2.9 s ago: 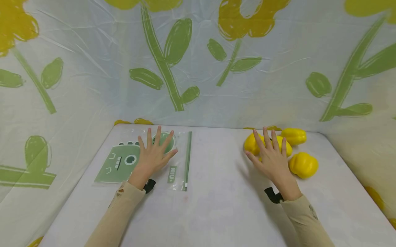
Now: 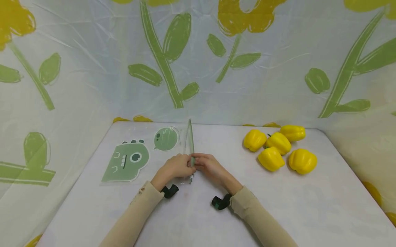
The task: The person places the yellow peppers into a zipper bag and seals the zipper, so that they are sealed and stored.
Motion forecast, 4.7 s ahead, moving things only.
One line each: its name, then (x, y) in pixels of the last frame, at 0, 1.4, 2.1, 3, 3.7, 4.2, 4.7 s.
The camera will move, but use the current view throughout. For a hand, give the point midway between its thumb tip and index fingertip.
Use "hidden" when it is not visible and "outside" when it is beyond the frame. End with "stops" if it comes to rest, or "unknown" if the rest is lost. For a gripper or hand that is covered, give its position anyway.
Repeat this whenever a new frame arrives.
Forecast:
yellow bell pepper: (254, 140) (252, 139) (231, 148) (220, 138) (197, 137) (192, 136) (188, 136)
left hand: (191, 169) (188, 157) (189, 157) (192, 158) stops
right hand: (194, 158) (254, 133) (234, 147) (220, 139) (196, 139) stops

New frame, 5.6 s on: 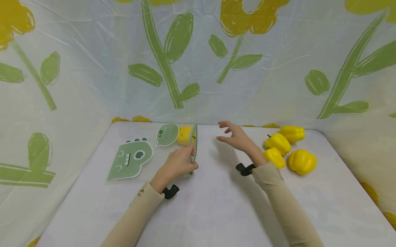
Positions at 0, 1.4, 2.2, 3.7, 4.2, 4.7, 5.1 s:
yellow bell pepper: (274, 158) (259, 148) (219, 124) (195, 136) (194, 135) (189, 136) (185, 136)
right hand: (219, 131) (257, 144) (223, 119) (199, 137) (198, 135) (196, 136) (194, 136)

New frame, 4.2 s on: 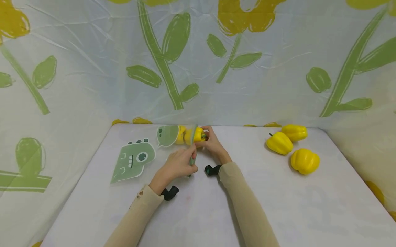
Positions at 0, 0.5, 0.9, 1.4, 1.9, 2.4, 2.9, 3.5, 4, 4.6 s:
yellow bell pepper: (194, 136) (189, 137) (185, 137) stops
yellow bell pepper: (280, 143) (280, 143) (280, 143) (280, 143) (280, 143) (278, 144) (276, 144) (245, 126) (208, 137) (194, 148)
right hand: (198, 136) (196, 137) (195, 136) (198, 135) (246, 121) (274, 138) (272, 142) (244, 124) (212, 136) (197, 148)

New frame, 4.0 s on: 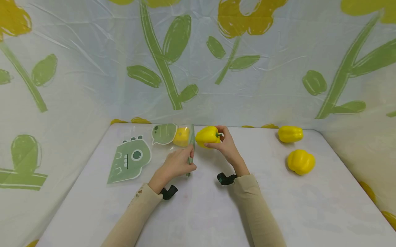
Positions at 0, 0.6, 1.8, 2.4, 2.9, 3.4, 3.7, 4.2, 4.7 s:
yellow bell pepper: (207, 137) (193, 147) (192, 151) (184, 148) (183, 148) (177, 147) stops
right hand: (210, 136) (196, 148) (204, 150) (202, 148) (203, 150) (198, 156) (199, 155) (236, 140) (307, 141)

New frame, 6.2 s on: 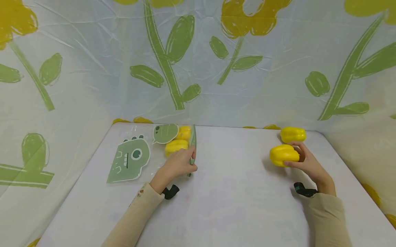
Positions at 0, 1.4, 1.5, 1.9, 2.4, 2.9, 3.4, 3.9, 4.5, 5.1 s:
yellow bell pepper: (284, 156) (205, 141) (204, 142) (200, 146) (198, 150) (193, 150) (191, 150) (189, 150) (184, 147) (182, 146)
right hand: (288, 154) (208, 139) (206, 141) (202, 146) (204, 149) (201, 150) (201, 152) (201, 154) (196, 153) (196, 154)

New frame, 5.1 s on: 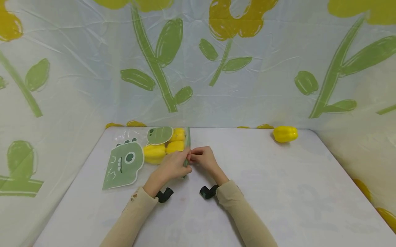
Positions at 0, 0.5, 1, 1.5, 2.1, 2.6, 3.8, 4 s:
yellow bell pepper: (285, 134) (285, 134) (282, 134) (283, 134) (272, 119) (241, 123) (209, 146) (207, 144)
right hand: (189, 155) (240, 125) (284, 123) (285, 130) (275, 115) (244, 117) (212, 142) (210, 142)

